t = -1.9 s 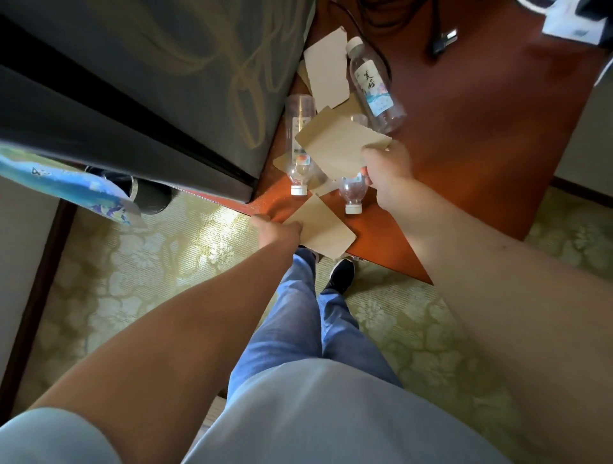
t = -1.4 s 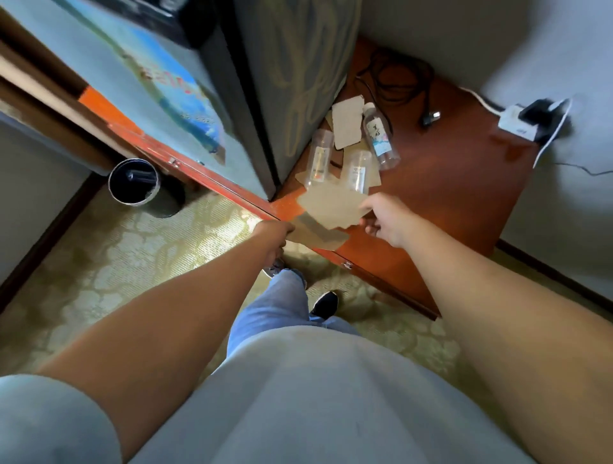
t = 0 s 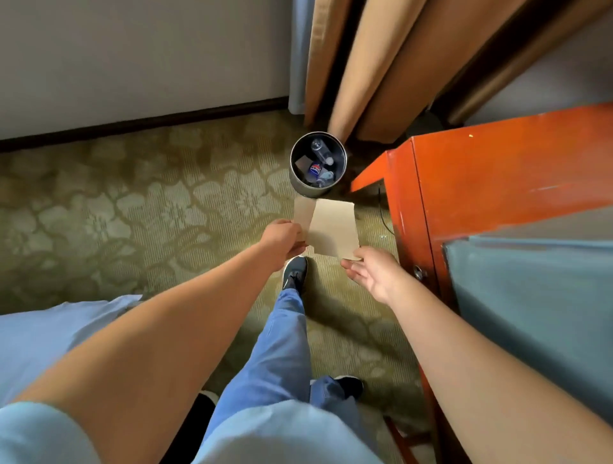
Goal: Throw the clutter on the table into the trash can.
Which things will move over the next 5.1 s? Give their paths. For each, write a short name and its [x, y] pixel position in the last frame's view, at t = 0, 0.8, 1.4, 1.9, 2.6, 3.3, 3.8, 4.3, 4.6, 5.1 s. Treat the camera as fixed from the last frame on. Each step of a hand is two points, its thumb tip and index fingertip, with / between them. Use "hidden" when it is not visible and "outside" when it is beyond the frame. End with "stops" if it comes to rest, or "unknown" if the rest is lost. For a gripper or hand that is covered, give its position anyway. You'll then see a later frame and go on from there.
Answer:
large brown cardboard piece: [333, 229] [315, 153] hidden hidden hidden hidden hidden hidden hidden hidden
brown cardboard piece: [304, 215] [320, 138] hidden hidden hidden hidden hidden hidden hidden hidden
clear plastic bottle with white cap: outside outside outside outside outside outside [521, 453] [457, 461] [415, 420] [356, 321]
left hand: [298, 232]/[299, 225] [304, 168]/[302, 171] [342, 235]/[345, 234] [453, 456]/[453, 452] outside outside outside outside outside [376, 403]/[367, 403]
right hand: [357, 256]/[352, 250] [329, 177]/[326, 187] [366, 233]/[355, 234] [463, 457]/[448, 451] outside outside outside outside outside [376, 420]/[377, 411]

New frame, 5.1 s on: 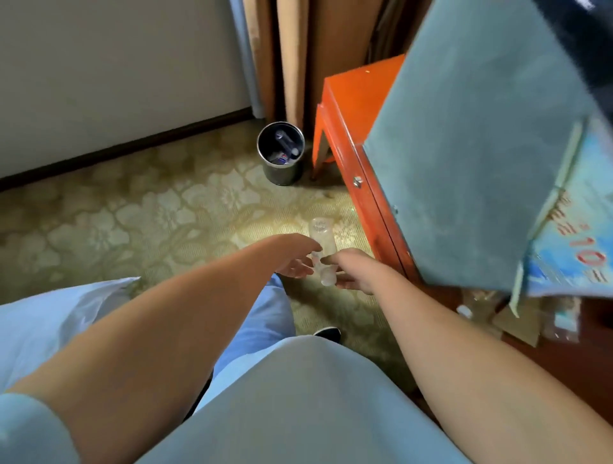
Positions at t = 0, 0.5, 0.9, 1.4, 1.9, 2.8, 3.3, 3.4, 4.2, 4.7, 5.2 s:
clear plastic bottle with white cap: [324, 249] [294, 205] [284, 151] [294, 155] stops
clear plastic bottle with white cap: [479, 301] [479, 301] [479, 301] [479, 301] [479, 301] [479, 301] [481, 277] [474, 280] [387, 322] [332, 247] [300, 212]
left hand: [321, 251]/[316, 258] [274, 164]/[275, 175] [262, 109]/[259, 119] [276, 121]/[275, 129] [344, 196]/[342, 201] [483, 336]/[470, 318] [484, 305]/[478, 289] [482, 307]/[472, 290] [426, 354]/[414, 349] [329, 247]/[335, 246] [274, 166]/[279, 165]
right hand: [321, 260]/[325, 262] [273, 168]/[281, 170] [268, 111]/[280, 113] [283, 127]/[283, 132] [346, 202]/[342, 206] [494, 354]/[480, 345] [492, 316]/[507, 306] [492, 315]/[500, 307] [428, 350]/[418, 355] [341, 257]/[340, 262] [278, 166]/[279, 165]

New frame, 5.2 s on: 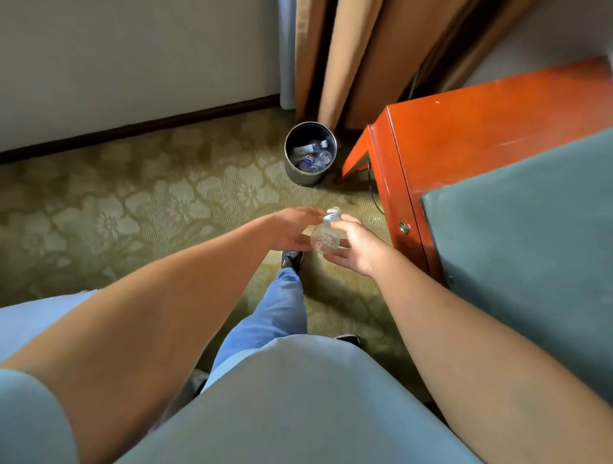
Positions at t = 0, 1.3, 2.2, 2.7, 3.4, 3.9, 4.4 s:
clear plastic bottle with white cap: [328, 232] [311, 146] stops
clear bottle with white and blue label: [612, 396] [612, 396] [612, 396] [612, 396] [590, 375] [578, 363] [530, 380]
left hand: [324, 223]/[328, 218] [337, 169]/[333, 167] [511, 424]/[504, 418] outside outside outside/[610, 412] outside
right hand: [329, 223]/[329, 218] [342, 172]/[341, 176] [504, 416]/[488, 406] [576, 462]/[558, 442] outside outside/[605, 422] outside

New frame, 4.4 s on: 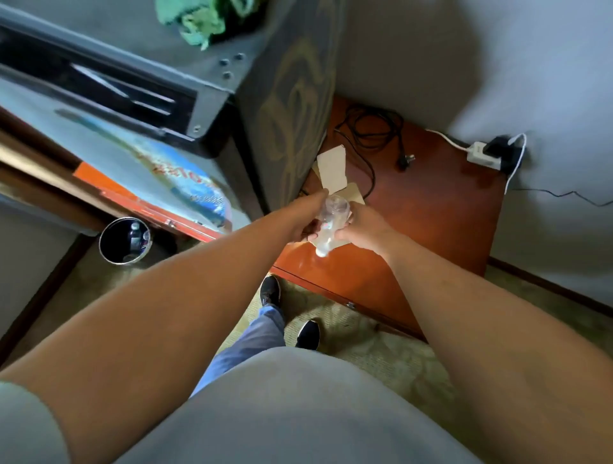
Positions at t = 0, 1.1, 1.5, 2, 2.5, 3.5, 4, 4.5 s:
clear bottle with white and blue label: [331, 223] [197, 279] [151, 265] [165, 262] [137, 247] stops
left hand: [330, 190]/[332, 212] [116, 288]/[126, 287] [48, 272]/[65, 268] [60, 254]/[70, 255] [45, 241]/[50, 244] [125, 256]/[136, 259] [254, 271]/[259, 274] [324, 256]/[326, 257]
right hand: [338, 232]/[339, 221] [128, 276]/[143, 279] [69, 268]/[56, 263] [70, 249]/[79, 251] [45, 232]/[59, 231] [134, 254]/[144, 256] [244, 269]/[245, 276] [338, 254]/[336, 255]

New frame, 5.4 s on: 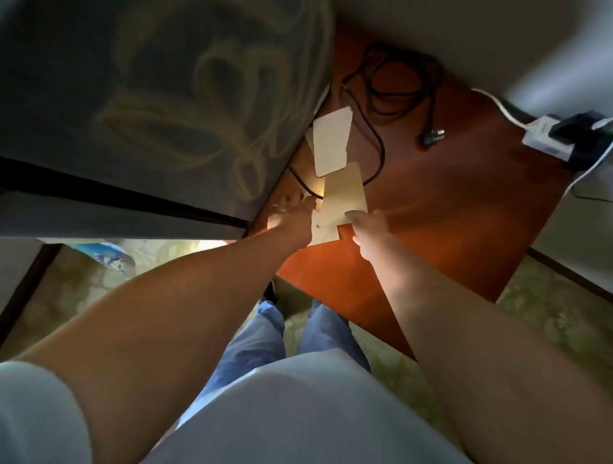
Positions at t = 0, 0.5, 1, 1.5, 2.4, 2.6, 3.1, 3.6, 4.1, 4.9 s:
tan cardboard piece: [344, 194] [348, 198] [335, 251] [215, 271] [109, 206] [105, 195] [121, 186] [113, 191] [113, 191] hidden
notched brown cardboard piece: [320, 228] [312, 227] [293, 275] [156, 305] [24, 215] [32, 206] [68, 193] hidden hidden hidden
left hand: [296, 236]/[313, 204] [303, 247]/[295, 206] [278, 280]/[279, 271] [138, 308]/[151, 304] [24, 231]/[32, 224] [35, 219]/[40, 215] [72, 201]/[79, 197] [74, 216]/[80, 215] [40, 272]/[47, 269] [183, 284]/[191, 287]
right hand: [346, 215]/[367, 214] [355, 224]/[360, 225] [340, 281]/[335, 276] [204, 308]/[194, 305] [75, 200]/[61, 205] [68, 184]/[58, 191] [88, 178]/[83, 182] [81, 194]/[84, 197] [57, 258]/[63, 260] [198, 270]/[190, 274]

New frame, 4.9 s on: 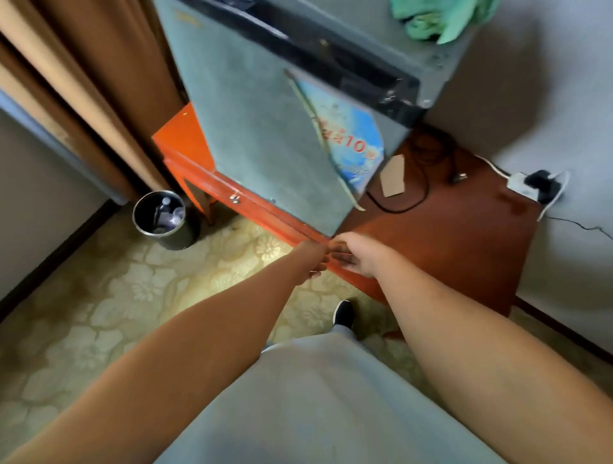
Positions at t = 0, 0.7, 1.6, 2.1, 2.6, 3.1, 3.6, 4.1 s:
white cardboard piece: [393, 175] [393, 175] [396, 170] [412, 206] [398, 255] [280, 270] [191, 245] [143, 198]
small brown cardboard piece: [377, 170] [377, 170] [380, 170] [392, 202] [370, 265] [256, 283] [175, 261] [119, 215]
left hand: [330, 248]/[333, 252] [415, 205]/[408, 197] [395, 180]/[386, 178] [408, 206]/[389, 203] [373, 266]/[372, 265] [246, 294]/[251, 282] [165, 267]/[163, 261] [105, 222]/[102, 215]
right hand: [335, 241]/[331, 243] [426, 201]/[423, 200] [401, 182]/[394, 186] [424, 218]/[416, 214] [410, 265]/[405, 266] [298, 282]/[293, 280] [213, 253]/[209, 253] [157, 194]/[153, 197]

